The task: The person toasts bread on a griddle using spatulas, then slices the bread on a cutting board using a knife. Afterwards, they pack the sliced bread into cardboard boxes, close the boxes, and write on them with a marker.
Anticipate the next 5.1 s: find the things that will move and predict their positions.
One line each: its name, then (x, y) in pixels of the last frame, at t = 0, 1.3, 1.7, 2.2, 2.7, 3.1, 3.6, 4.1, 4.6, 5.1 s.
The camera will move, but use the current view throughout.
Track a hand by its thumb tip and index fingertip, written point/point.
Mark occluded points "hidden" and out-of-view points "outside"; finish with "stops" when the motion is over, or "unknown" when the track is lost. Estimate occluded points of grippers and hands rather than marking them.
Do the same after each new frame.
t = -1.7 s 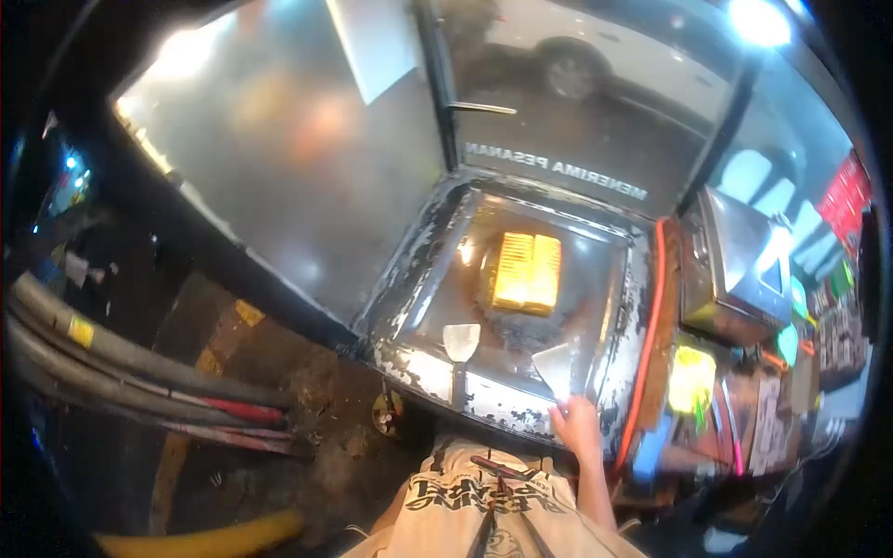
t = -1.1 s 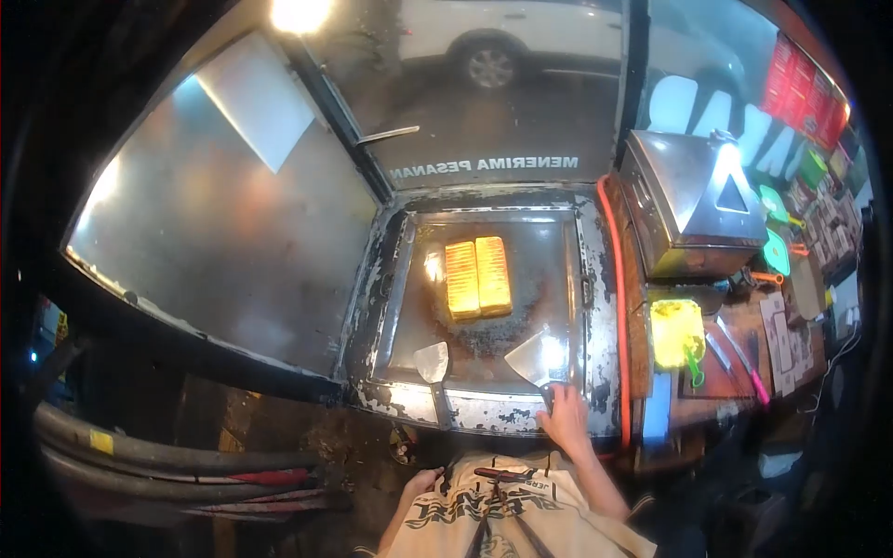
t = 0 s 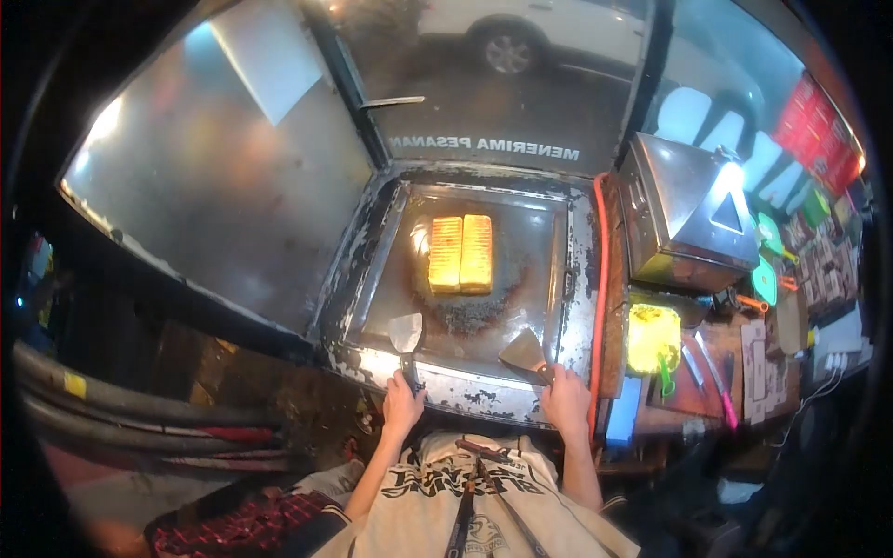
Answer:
toasted bread loaf: (445, 254) (444, 275) (447, 263) (444, 249) stops
toasted bread loaf: (477, 254) (475, 281) (477, 269) (475, 248) stops
rounded metal spatula with black handle: (406, 342) (411, 308) (426, 320) (430, 319) (390, 338) (366, 346) (339, 359) (340, 336) (345, 334) (394, 266)
wide metal scraper spatula with wooden handle: (526, 356) (482, 325) (469, 325) (435, 317) (443, 306) (389, 296) (380, 277) (408, 322) (467, 319) (507, 275)
left hand: (421, 394)/(398, 372) (392, 336)/(392, 327) (399, 350)/(400, 341) (400, 352)/(401, 342) (360, 377)/(366, 371) (333, 386)/(341, 381) (311, 398)/(318, 395) (306, 378)/(316, 376) (327, 368)/(334, 372) (379, 294)/(380, 298)
right hand: (550, 388)/(555, 370) (504, 360)/(505, 355) (481, 356)/(488, 350) (437, 338)/(447, 330) (448, 331)/(459, 322) (397, 305)/(405, 295) (384, 295)/(389, 293) (429, 305)/(422, 301) (482, 353)/(486, 342) (509, 302)/(516, 300)

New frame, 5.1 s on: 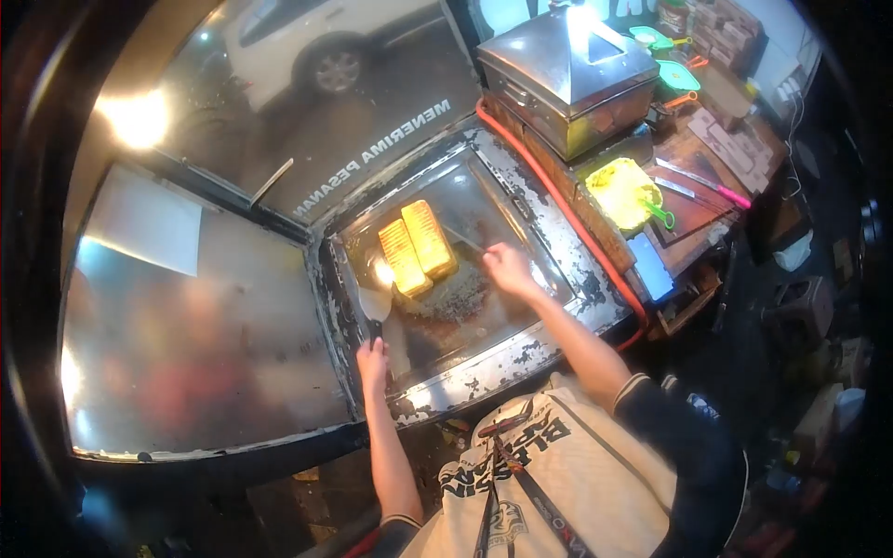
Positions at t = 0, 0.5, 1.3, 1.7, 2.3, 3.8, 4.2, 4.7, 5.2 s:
toasted bread loaf: (403, 258) (428, 270) (451, 291) (447, 307) (414, 310) (395, 280) (395, 280) (398, 279) (402, 276)
toasted bread loaf: (430, 239) (446, 242) (446, 241) (446, 241) (446, 241) (437, 257) stops
rounded metal spatula with black handle: (375, 308) (409, 300) (422, 322) (420, 320) (391, 334) (413, 280) (353, 298) (391, 293) (400, 322)
wide metal scraper spatula with wooden handle: (465, 241) (477, 256) (498, 307) (487, 318) (462, 300) (472, 253) (476, 230) (446, 239) (459, 275)
left hand: (380, 340)/(383, 342) (403, 335)/(405, 338) (423, 355)/(429, 362) (418, 351)/(416, 352) (399, 368)/(399, 367) (416, 301)/(411, 297) (364, 333)/(364, 329) (398, 316)/(394, 317) (406, 346)/(402, 347)
right hand: (484, 261)/(488, 255) (496, 272)/(498, 267) (524, 321)/(524, 311) (523, 328)/(516, 311) (492, 316)/(488, 304) (518, 267)/(506, 249) (505, 239)/(492, 224) (463, 266)/(452, 253) (483, 303)/(471, 286)

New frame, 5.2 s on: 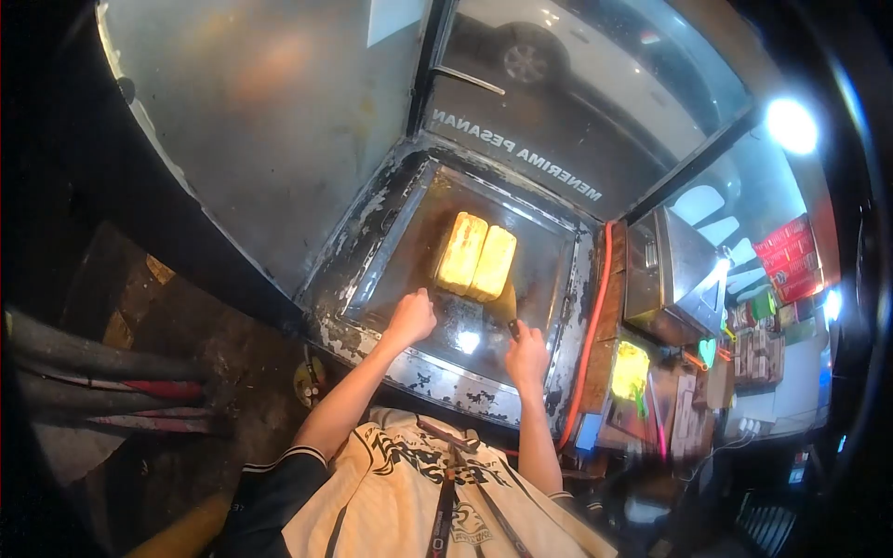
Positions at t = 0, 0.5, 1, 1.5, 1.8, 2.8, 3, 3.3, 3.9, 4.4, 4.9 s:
rounded metal spatula with black handle: (426, 279) (403, 324) (407, 317) stops
wide metal scraper spatula with wooden handle: (504, 303) (493, 350) stops
left hand: (429, 306)/(421, 302) (383, 359)/(376, 349) (365, 388)/(369, 372) (517, 524)/(531, 512) outside (690, 545)/(710, 545) outside/(703, 557) (667, 557)/(682, 556) (674, 553)/(687, 551) (652, 442)/(653, 433) (614, 364)/(613, 352)
right hand: (515, 343)/(522, 324) (497, 394)/(510, 379) (442, 418)/(448, 408) (437, 460)/(442, 448) (470, 470)/(474, 459) (529, 488)/(532, 478) (529, 489)/(532, 479) (525, 490)/(528, 481) (525, 487)/(528, 476) (537, 483)/(538, 472) outside/(569, 557)

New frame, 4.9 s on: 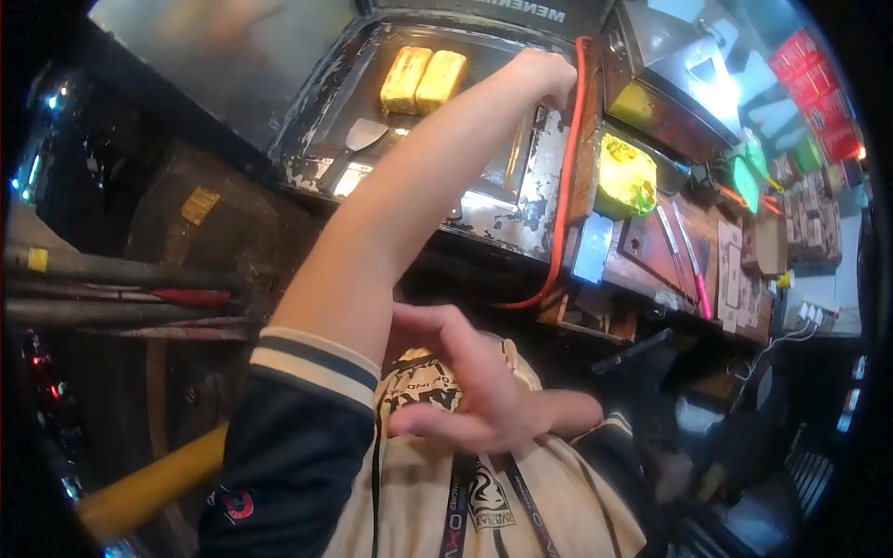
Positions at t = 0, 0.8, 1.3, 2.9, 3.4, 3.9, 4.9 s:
left hand: (546, 105)/(545, 96) (440, 106)/(439, 96) (421, 109)/(420, 97) unknown
right hand: (393, 412)/(384, 319) (349, 524)/(317, 539) (331, 557)/outside unknown

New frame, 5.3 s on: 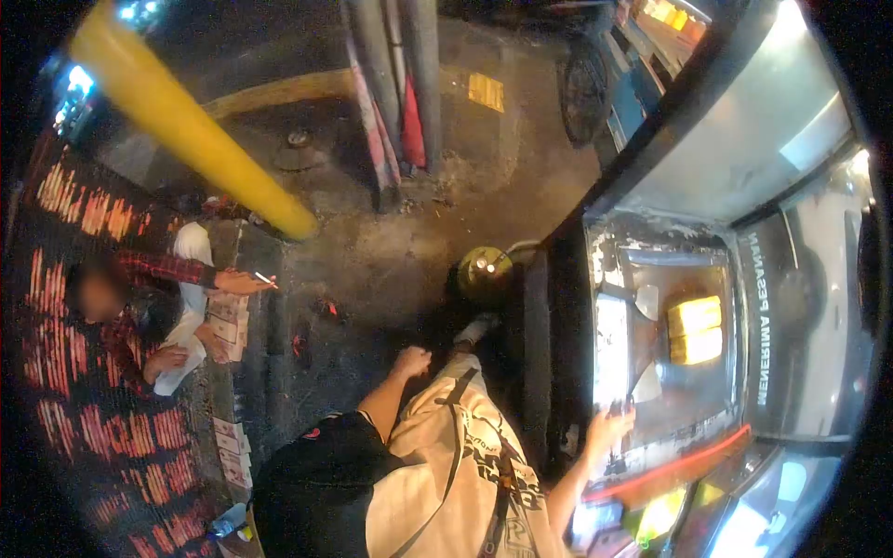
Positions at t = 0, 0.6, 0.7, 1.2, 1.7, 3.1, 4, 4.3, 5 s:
toasted bread loaf: (695, 315) (695, 315) (695, 315) (695, 315) (695, 315) (695, 315) (695, 346) (689, 353) (699, 389)
toasted bread loaf: (696, 346) (696, 346) (696, 346) (696, 346) (696, 346) (696, 346) (700, 330) (704, 339) (704, 389)
rounded metal spatula with black handle: (639, 299) (639, 299) (640, 299) (638, 306) (662, 303) (641, 317) (679, 288) (671, 298) (649, 341)
wide metal scraper spatula with wooden handle: (645, 386) (637, 395) (635, 392) (651, 402) (715, 364) (661, 429) (684, 372) (677, 399) (659, 418)
left hand: (430, 354)/(428, 365) (583, 308)/(582, 299) (604, 305)/(607, 291) (620, 292)/(630, 284) (672, 303)/(662, 301) (647, 321)/(643, 324) (677, 297)/(673, 295) (673, 314)/(672, 309) (649, 346)/(645, 347)
right hand: (607, 406)/(633, 407) (622, 426)/(642, 415) (628, 424)/(646, 413) (638, 427)/(653, 426) (721, 368)/(714, 369) (648, 450)/(658, 454) (683, 391)/(679, 390) (676, 417)/(672, 415) (651, 439)/(649, 437)

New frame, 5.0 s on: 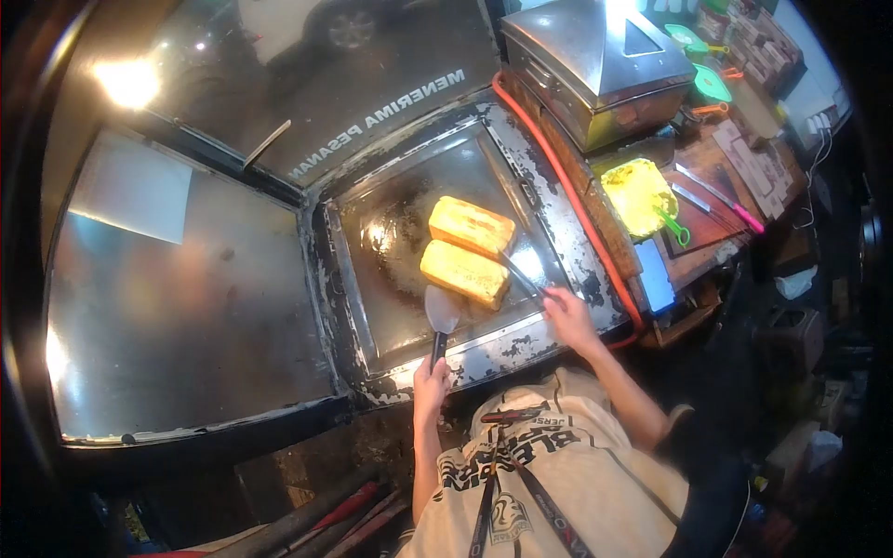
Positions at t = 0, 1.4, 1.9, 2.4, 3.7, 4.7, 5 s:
toasted bread loaf: (472, 227) (465, 225) (472, 266) (450, 268) (428, 253) (426, 236) (426, 236)
toasted bread loaf: (465, 273) (429, 277) (429, 277) (429, 277) (384, 287) (396, 261) (396, 261)
rounded metal spatula with black handle: (442, 315) (392, 265) (443, 271) (417, 285) (410, 337) (413, 351) (392, 335)
wide metal scraper spatula with wooden handle: (520, 276) (517, 236) (519, 278) (524, 275) (468, 299) (507, 253) (466, 245)
left hand: (443, 358)/(446, 358) (383, 309)/(387, 309) (430, 299)/(429, 299) (413, 318)/(410, 313) (423, 373)/(426, 372) (433, 378)/(438, 374) (410, 360)/(409, 358)
right hand: (546, 304)/(545, 295) (538, 240)/(540, 237) (548, 298)/(546, 281) (557, 299)/(559, 280) (500, 322)/(503, 314) (542, 259)/(538, 246) (489, 261)/(496, 267)

